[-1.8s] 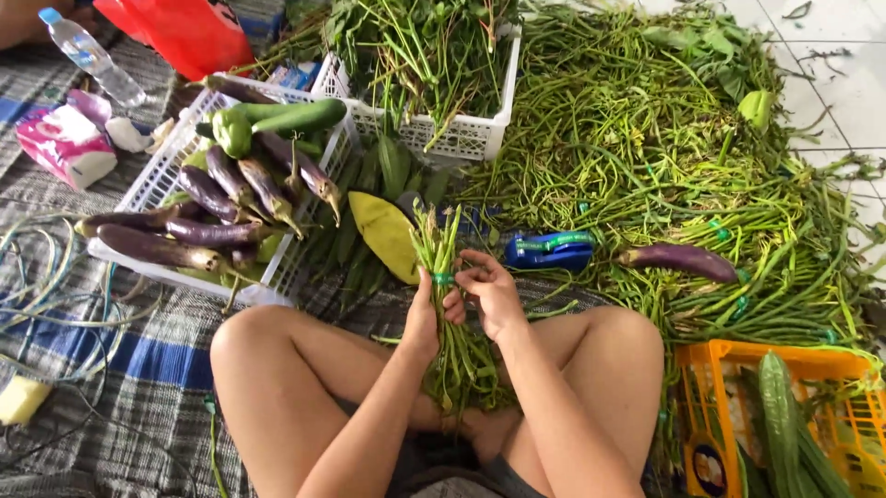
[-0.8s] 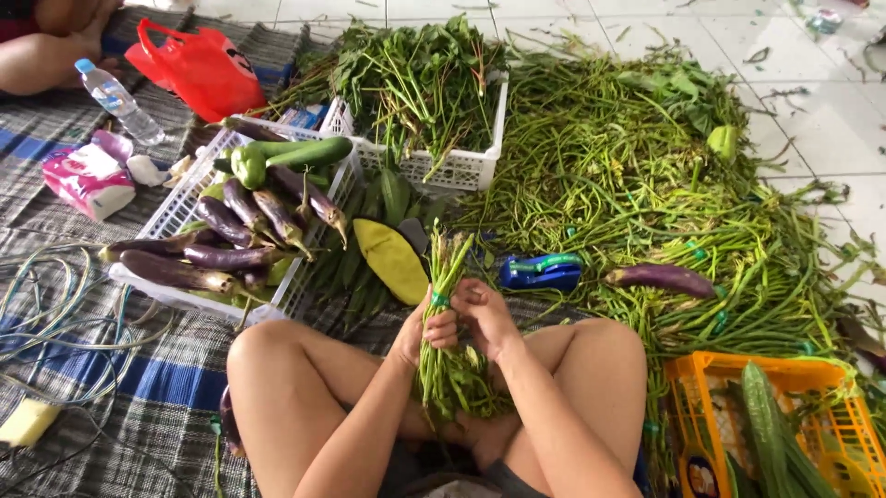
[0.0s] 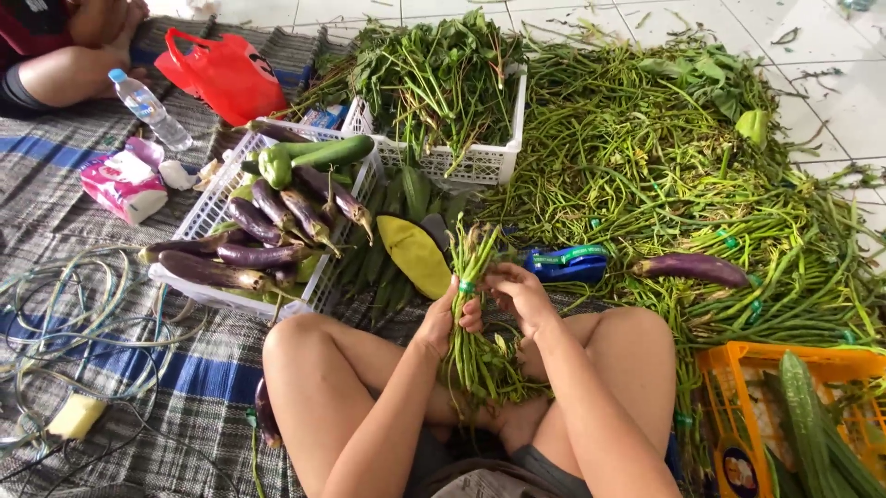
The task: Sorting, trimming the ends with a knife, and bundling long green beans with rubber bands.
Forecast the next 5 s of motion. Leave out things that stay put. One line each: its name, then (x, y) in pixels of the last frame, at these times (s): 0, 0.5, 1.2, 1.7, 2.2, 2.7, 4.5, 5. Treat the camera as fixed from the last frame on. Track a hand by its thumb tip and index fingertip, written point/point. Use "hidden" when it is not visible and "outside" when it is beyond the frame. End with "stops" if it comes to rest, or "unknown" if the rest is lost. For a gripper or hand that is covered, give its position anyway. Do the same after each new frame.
bunch of long green stalks: (473, 329) (434, 324) (449, 345) (463, 353) (446, 345) (465, 360) (499, 300) (499, 300)
left hand: (453, 280)/(479, 291) (388, 265)/(417, 270) (430, 278)/(448, 286) (442, 280)/(451, 289) (450, 257)/(441, 267) (469, 309)/(455, 313) unknown
right hand: (486, 276)/(491, 271) (412, 348)/(428, 321) (442, 372)/(441, 346) (496, 398)/(473, 371) (504, 450)/(445, 411) (528, 265)/(519, 258) (508, 289)/(504, 282) (508, 282)/(503, 274)

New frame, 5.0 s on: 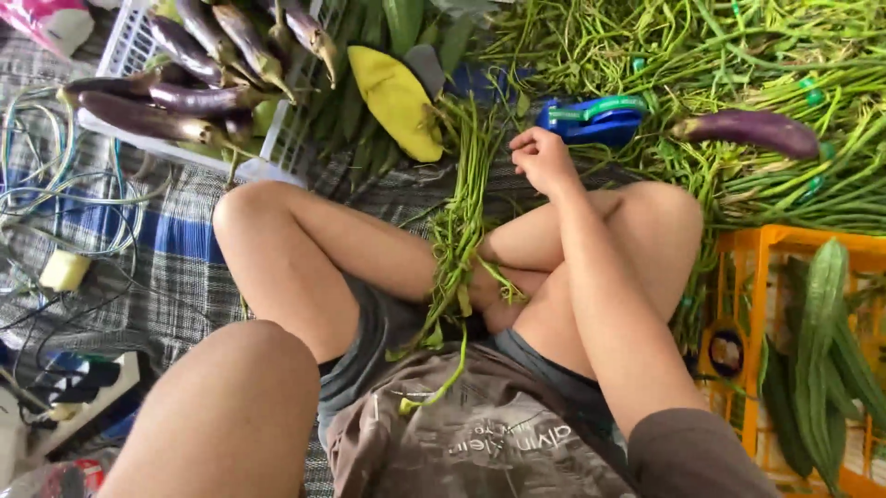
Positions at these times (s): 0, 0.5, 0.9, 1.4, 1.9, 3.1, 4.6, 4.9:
right hand: (516, 157)/(511, 147) (605, 110)/(604, 101) (629, 122)/(628, 113) (632, 122)/(647, 121) (632, 116)/(654, 116) (607, 114)/(643, 114) (592, 103)/(636, 93) (593, 102)/(638, 91)

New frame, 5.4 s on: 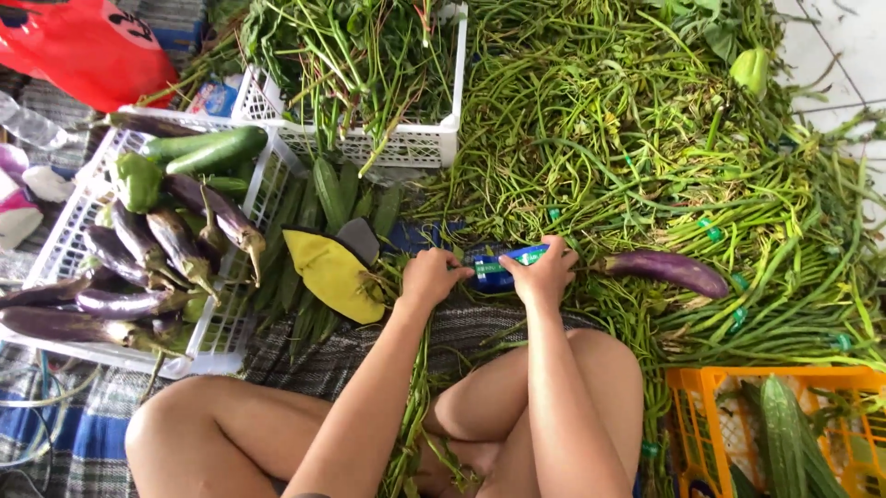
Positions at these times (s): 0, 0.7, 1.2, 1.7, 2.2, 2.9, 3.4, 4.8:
short strip of green tape: hidden hidden (364, 301) (369, 288) (371, 288) (411, 246) (417, 269) (419, 265)
left hand: (465, 268)/(455, 272) (460, 277)/(442, 284) (352, 298)/(355, 303) (367, 299)/(363, 270) (365, 295)/(355, 283) (368, 305)/(340, 345) (404, 340)/(382, 336) (381, 338)/(377, 337)
right hand: (503, 253)/(544, 239) (504, 259)/(545, 243) (511, 261)/(543, 249) (372, 284)/(376, 272) (386, 282)/(384, 286) (408, 265)/(422, 255) (399, 322)/(420, 279) (407, 336)/(421, 277)

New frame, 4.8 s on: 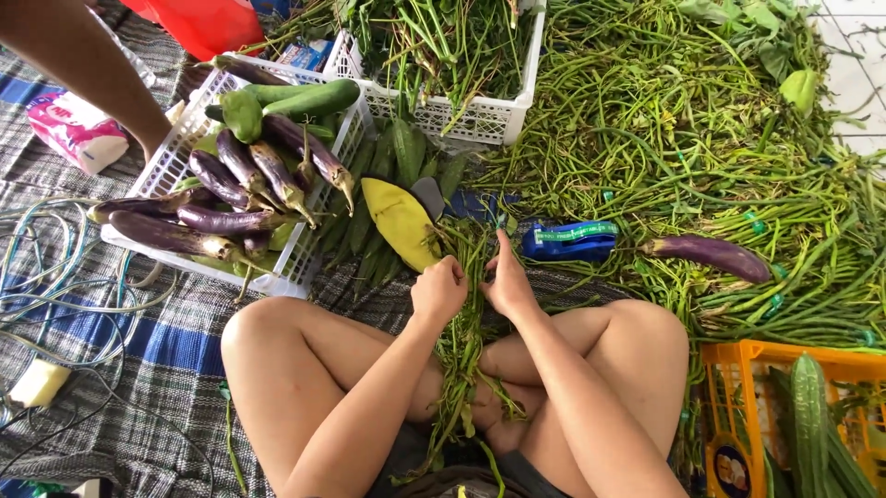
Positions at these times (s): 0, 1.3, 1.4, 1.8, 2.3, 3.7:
short strip of green tape: (501, 221) (549, 202) (549, 203) (521, 211) (528, 213) (504, 221)
left hand: (462, 282)/(457, 281) (490, 273)/(488, 269) (490, 273)/(489, 272) (467, 248)/(480, 269) (444, 254)/(454, 247) (450, 257)/(459, 265)
right hand: (485, 283)/(501, 233) (500, 250)/(549, 212) (501, 250)/(549, 212) (475, 264)/(521, 215) (484, 263)/(522, 224) (476, 278)/(502, 229)

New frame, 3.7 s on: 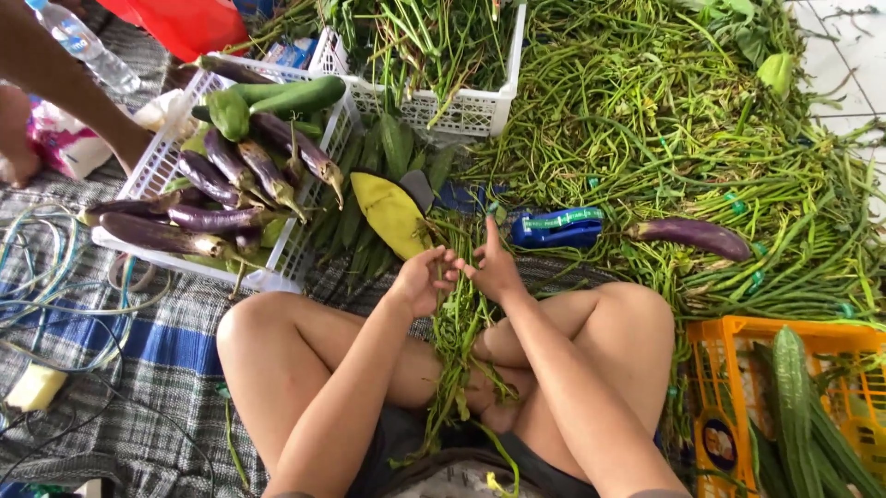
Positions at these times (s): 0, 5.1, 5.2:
short strip of green tape: (491, 209) (478, 221) (476, 217)

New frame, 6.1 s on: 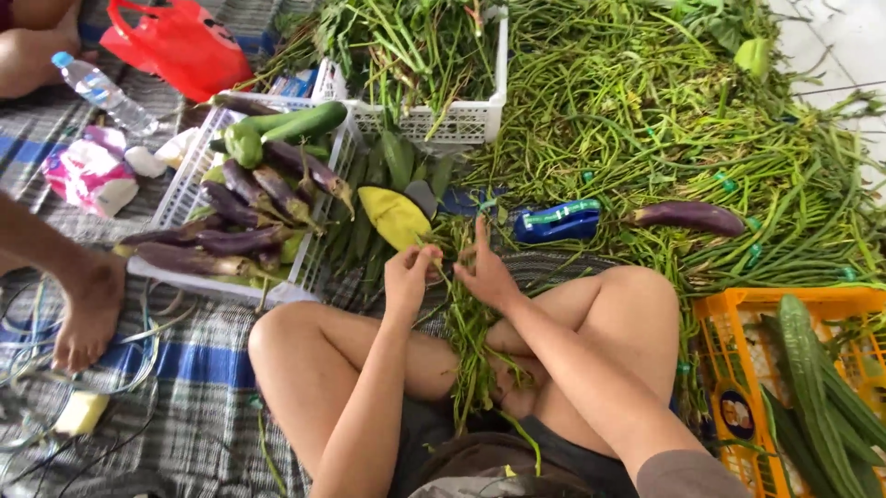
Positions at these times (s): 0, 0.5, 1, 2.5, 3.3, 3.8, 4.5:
short strip of green tape: (485, 208) (490, 216) (524, 199) (492, 216) stops
small handful of green stalks: (446, 284) (392, 316) (449, 286) (427, 308) (432, 299) (426, 300) (439, 296)
left hand: (429, 253)/(435, 254) (404, 248)/(414, 276) (452, 264)/(441, 250) (419, 272)/(413, 268) (411, 247)/(439, 253) (388, 262)/(394, 270) (418, 255)/(432, 264)
right hand: (460, 264)/(477, 221) (477, 272)/(492, 224) (492, 249)/(524, 205) (473, 269)/(492, 226) (475, 265)/(496, 223) (485, 269)/(491, 226) (479, 265)/(494, 225)

